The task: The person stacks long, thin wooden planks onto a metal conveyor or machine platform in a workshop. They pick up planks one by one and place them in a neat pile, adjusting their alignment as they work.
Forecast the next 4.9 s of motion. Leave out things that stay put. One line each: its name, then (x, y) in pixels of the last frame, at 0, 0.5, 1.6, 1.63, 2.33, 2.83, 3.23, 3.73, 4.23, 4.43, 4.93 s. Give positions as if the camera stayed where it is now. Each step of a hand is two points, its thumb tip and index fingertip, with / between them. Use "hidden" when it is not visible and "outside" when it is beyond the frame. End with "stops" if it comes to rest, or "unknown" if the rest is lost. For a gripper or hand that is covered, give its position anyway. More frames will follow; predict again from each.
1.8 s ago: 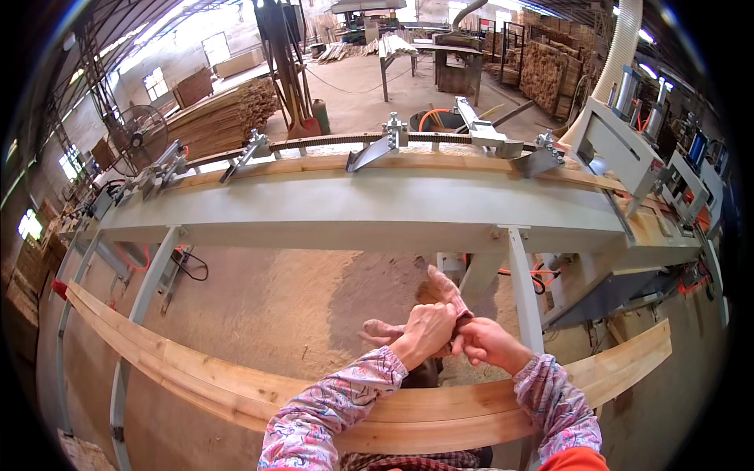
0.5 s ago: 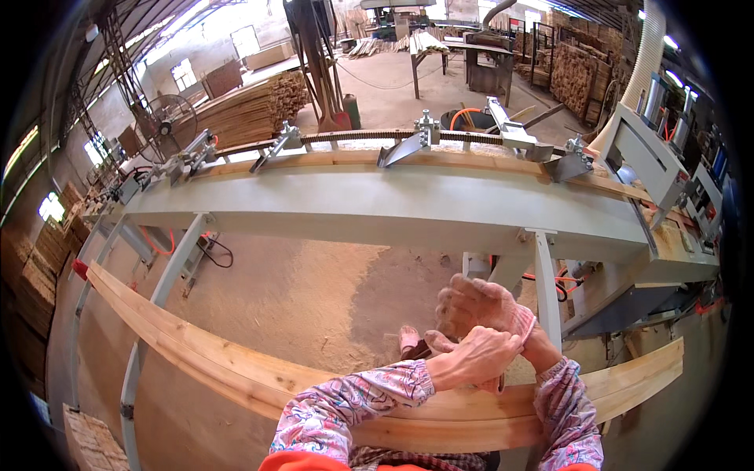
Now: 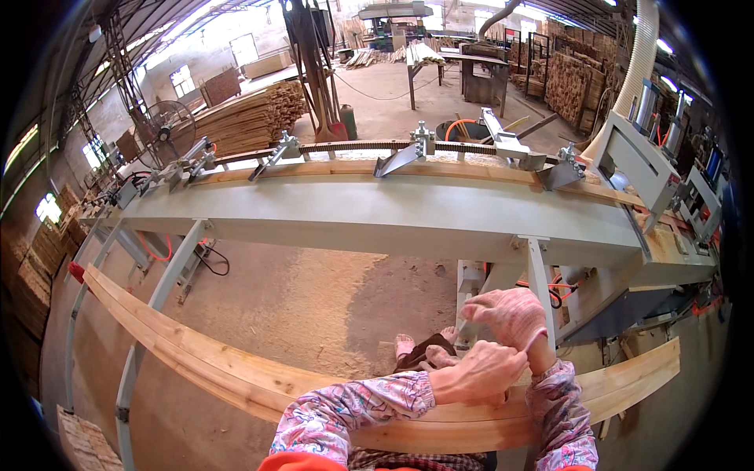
pink knit work glove: (509, 316) (505, 342) (521, 319) (521, 319) (514, 340) (506, 348) (513, 337) (514, 343) (502, 348) (499, 347) (489, 364)
pink knit work glove: (442, 357) (413, 347) (458, 311) (454, 313) (464, 347) (460, 356) (468, 333) (478, 331) (487, 306) (481, 304) (492, 320)
left hand: (516, 383)/(508, 364) (508, 360)/(488, 350) (449, 261)/(452, 266) (455, 267)/(457, 270) (496, 310)/(492, 294) (498, 323)/(494, 309) (482, 305)/(474, 294) (472, 330)/(479, 319) (469, 299)/(469, 306) (472, 300)/(481, 298) (521, 298)/(535, 329)
right hand: (472, 318)/(473, 306) (476, 357)/(483, 345) (517, 279)/(493, 281) (515, 281)/(495, 279) (477, 328)/(468, 342) (463, 335)/(462, 341) (480, 311)/(472, 325) (480, 328)/(486, 333) (469, 330)/(483, 336) (464, 334)/(477, 336) (450, 362)/(455, 353)

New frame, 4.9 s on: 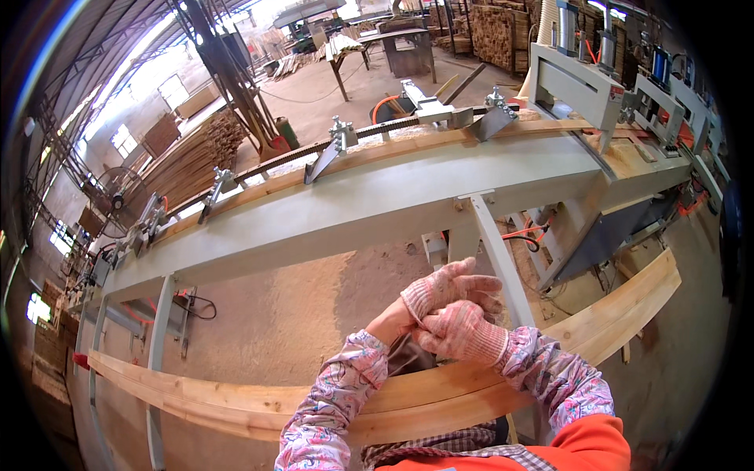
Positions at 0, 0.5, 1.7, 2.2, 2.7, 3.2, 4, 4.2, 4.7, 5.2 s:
pink knit work glove: (462, 332) (465, 335) (464, 362) (471, 335) (476, 337) (473, 338) (464, 334) (458, 332) hidden hidden
pink knit work glove: (450, 288) (444, 282) (458, 300) (384, 341) (394, 359) (391, 359) (397, 351) (398, 347) (401, 339) (404, 336)
left hand: (472, 259)/(501, 284) (454, 240)/(488, 269) (496, 287)/(498, 281) (415, 343)/(411, 339) (426, 360)/(417, 370) (425, 359)/(412, 370) (424, 356)/(417, 361) (425, 354)/(422, 356) (436, 349)/(433, 351) (443, 347)/(438, 345)
right hand: (420, 340)/(425, 329) (421, 343)/(428, 336) (418, 376)/(420, 363) (433, 346)/(437, 344) (440, 352)/(451, 353) (435, 352)/(440, 352) (436, 346)/(445, 351) (436, 346)/(439, 351) (428, 346)/(432, 350) (423, 347)/(427, 350)

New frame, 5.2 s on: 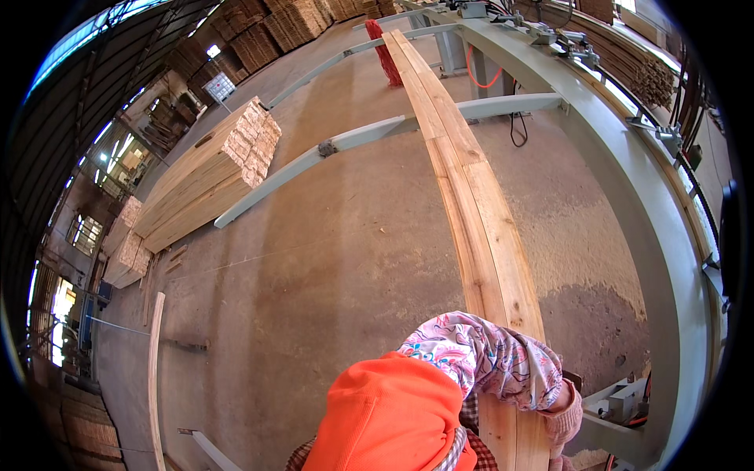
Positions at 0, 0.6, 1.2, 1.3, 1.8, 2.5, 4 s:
left hand: (548, 459)/(548, 446) (546, 454)/(551, 446) (548, 456)/(546, 448) (549, 454)/(548, 445) (548, 453)/(544, 443) (549, 450)/(543, 439) (563, 445)/(567, 436)
right hand: (555, 441)/(548, 441) (554, 441)/(548, 439) (556, 443)/(550, 441) (555, 445)/(551, 442) (555, 456)/(550, 452) (546, 470)/(547, 459) unknown

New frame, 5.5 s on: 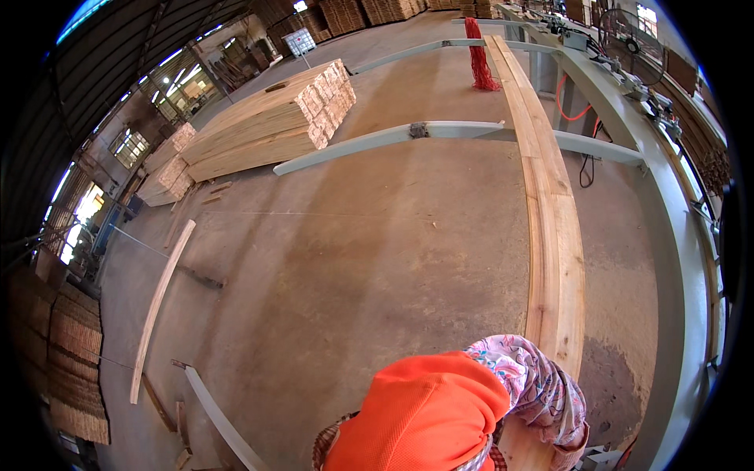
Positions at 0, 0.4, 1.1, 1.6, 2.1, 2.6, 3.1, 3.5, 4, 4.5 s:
pink knit work glove: hidden hidden (547, 452) (542, 439) stops
left hand: outside outside (530, 468)/(529, 462) (529, 460)/(531, 470) stops

